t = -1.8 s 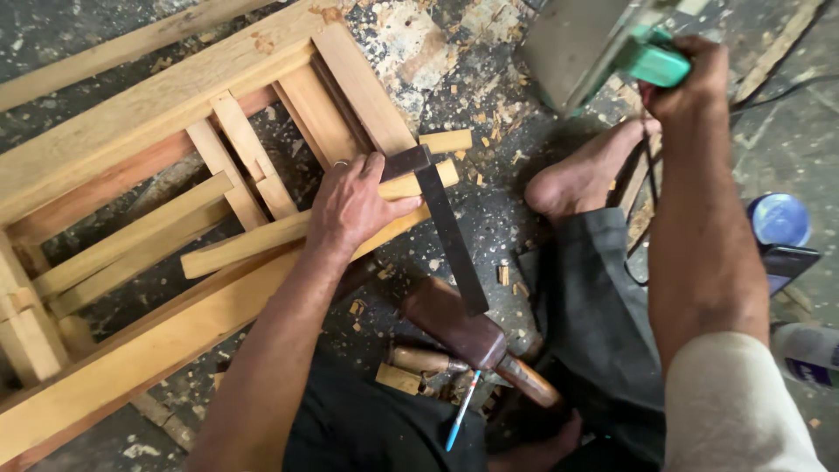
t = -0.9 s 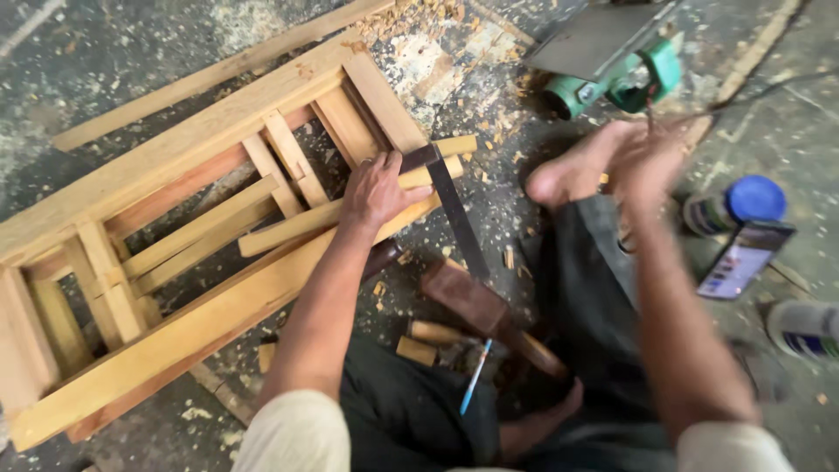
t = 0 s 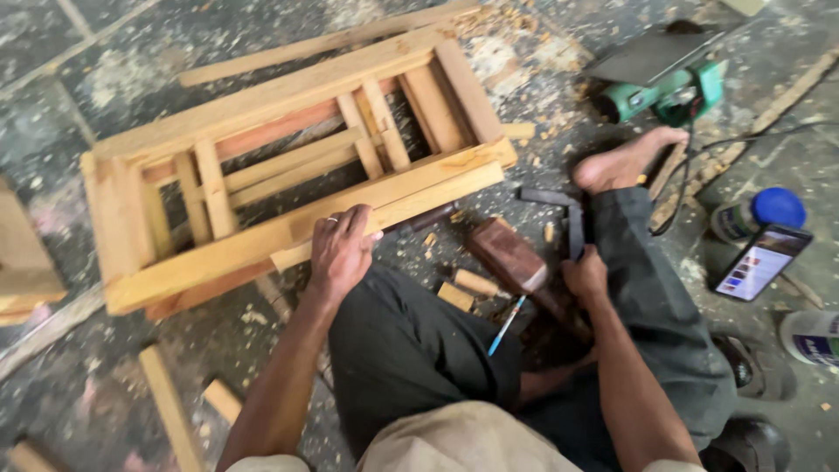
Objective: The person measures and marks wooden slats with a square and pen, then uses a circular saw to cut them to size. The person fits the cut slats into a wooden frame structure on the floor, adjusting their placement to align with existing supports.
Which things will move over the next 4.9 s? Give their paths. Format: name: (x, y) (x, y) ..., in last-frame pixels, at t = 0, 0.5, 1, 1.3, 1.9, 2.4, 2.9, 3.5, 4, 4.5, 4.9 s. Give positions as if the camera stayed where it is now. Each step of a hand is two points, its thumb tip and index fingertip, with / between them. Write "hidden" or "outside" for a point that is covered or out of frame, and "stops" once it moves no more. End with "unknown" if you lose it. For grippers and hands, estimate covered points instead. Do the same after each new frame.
dark try square: (573, 212) (545, 193) stops
light wooden slat: (389, 215) (397, 245) (418, 276) (410, 275) (386, 281) (421, 268) (412, 266) (401, 256) (399, 270) (329, 165) (294, 150)
blue pen: (506, 325) (506, 325) (495, 322) (492, 321) (541, 269) (556, 256) (546, 247) (526, 235) (491, 232) (420, 140) (370, 122)
left hand: (371, 239)/(367, 206) (373, 277)/(362, 242) (377, 314)/(367, 279) (367, 313)/(354, 280) (366, 307)/(361, 273) (329, 311)/(315, 278) (301, 310)/(294, 270) (234, 280)/(276, 266) (303, 295)/(317, 293) (313, 175)/(313, 160) (289, 167)/(280, 142)
right hand: (565, 255)/(587, 241) (521, 272)/(514, 259) (503, 311)/(503, 306) (503, 310)/(501, 306) (521, 251)/(513, 243) (553, 236)/(544, 229) (551, 224)/(536, 218) (523, 224)/(518, 215) (493, 215)/(491, 220) (421, 152)/(421, 129) (365, 125)/(371, 114)

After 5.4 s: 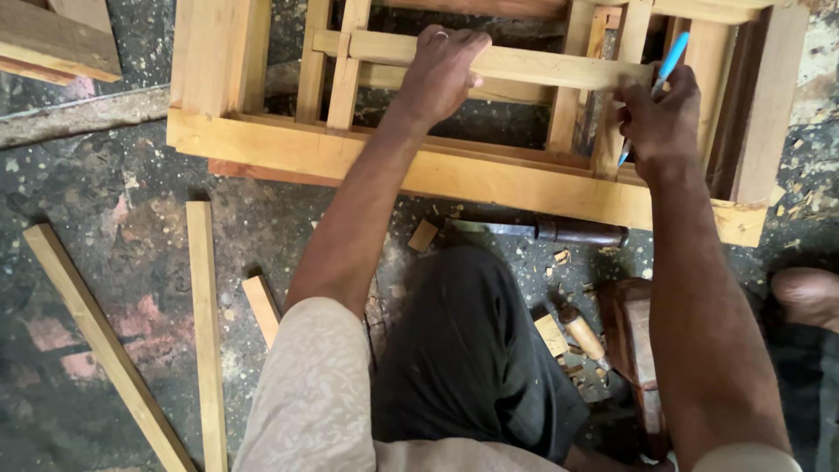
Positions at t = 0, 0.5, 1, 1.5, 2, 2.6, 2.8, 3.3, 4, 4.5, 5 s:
light wooden slat: (501, 63) (500, 64) (596, 60) (492, 95) (484, 78) (489, 74) (516, 79) (504, 78) (536, 73) (551, 62) (551, 62)
blue pen: (654, 96) (664, 100) (647, 128) (654, 132) (654, 114) (637, 119) (662, 128) (743, 190) (685, 207) (698, 200) (695, 198)
left hand: (482, 79)/(487, 40) (481, 83)/(488, 40) (605, 16)/(559, 4) (525, 137)/(538, 82) (520, 107)/(527, 65) (521, 103)/(524, 62) (529, 100)/(541, 64) (522, 106)/(529, 69) (567, 88)/(568, 28) (699, 41)/outside (718, 45)/outside
right hand: (626, 83)/(646, 78) (630, 85)/(656, 72) (612, 143)/(629, 119) (610, 125)/(605, 127) (612, 97)/(626, 97) (611, 108)/(626, 87) (635, 119)/(644, 106) (768, 182)/(757, 157) (674, 190)/(681, 176) (680, 184)/(693, 171) (674, 187)/(688, 177)

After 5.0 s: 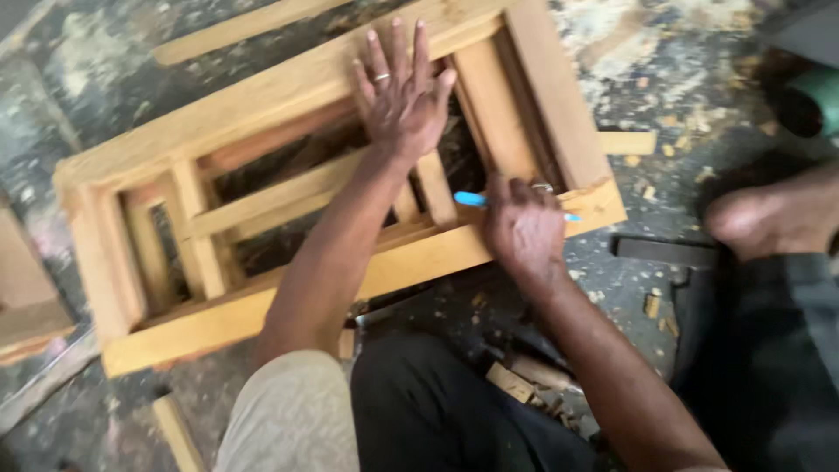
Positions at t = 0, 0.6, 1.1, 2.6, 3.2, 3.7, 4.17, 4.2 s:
light wooden slat: (304, 187) (304, 187) (304, 209) (304, 195) (248, 214) stops
blue pen: (515, 207) (511, 215) (507, 220) (517, 203) (522, 197) (562, 144) (558, 93) (559, 95)
left hand: (450, 80)/(415, 35) (430, 74)/(388, 22) (399, 153)/(371, 128) (411, 178)/(379, 145) (376, 204)/(334, 155) (204, 447)/(156, 463) (226, 456)/(197, 467) (223, 457)/(194, 469)
right hand: (493, 208)/(497, 194) (492, 208)/(495, 197) (487, 208)/(490, 197) (494, 197)/(497, 197) (505, 188)/(502, 188) (545, 139)/(565, 146) (536, 87)/(561, 103) (536, 90)/(561, 106)

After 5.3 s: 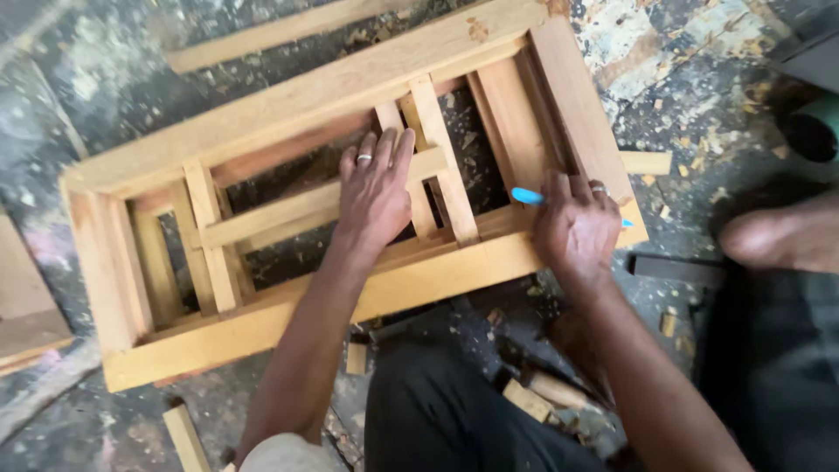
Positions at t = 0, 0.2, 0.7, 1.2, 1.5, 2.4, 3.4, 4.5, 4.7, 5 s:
light wooden slat: (325, 201) (328, 198) (332, 199) (328, 202) (327, 199) outside outside (526, 381) (542, 375) (532, 355)
blue pen: (570, 208) (569, 207) (570, 203) (562, 207) (563, 205) outside outside (646, 428) (624, 414) (618, 425)
left hand: (403, 192)/(402, 140) (403, 181)/(400, 157) (401, 185)/(401, 159) (397, 188)/(396, 162) (395, 189)/(392, 158) outside outside outside outside outside/(646, 470)
right hand: (550, 189)/(553, 182) (543, 187)/(551, 192) (543, 186)/(553, 191) (537, 188)/(546, 194) (541, 191)/(547, 195) outside/(570, 435) outside (623, 409)/(618, 399) (611, 391)/(606, 390) (602, 403)/(595, 399)

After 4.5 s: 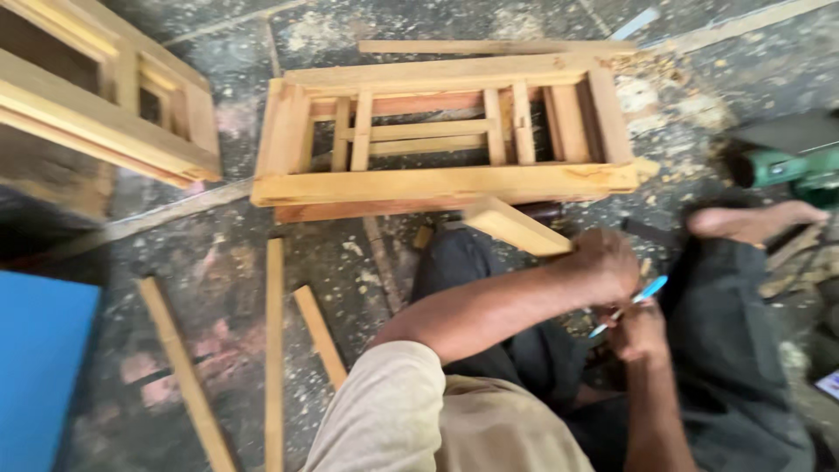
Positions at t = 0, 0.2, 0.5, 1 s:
light wooden slat: (553, 245) (562, 253) (559, 235) (565, 208)
blue pen: (629, 305) (613, 313) (607, 321) (610, 329)
left hand: (639, 278)/(631, 261) (637, 286)/(635, 268) (626, 280)/(633, 260) (630, 232)/(617, 196)
right hand: (615, 291)/(612, 284) (605, 296)/(601, 295) (597, 304)/(593, 301) (598, 310)/(594, 300)

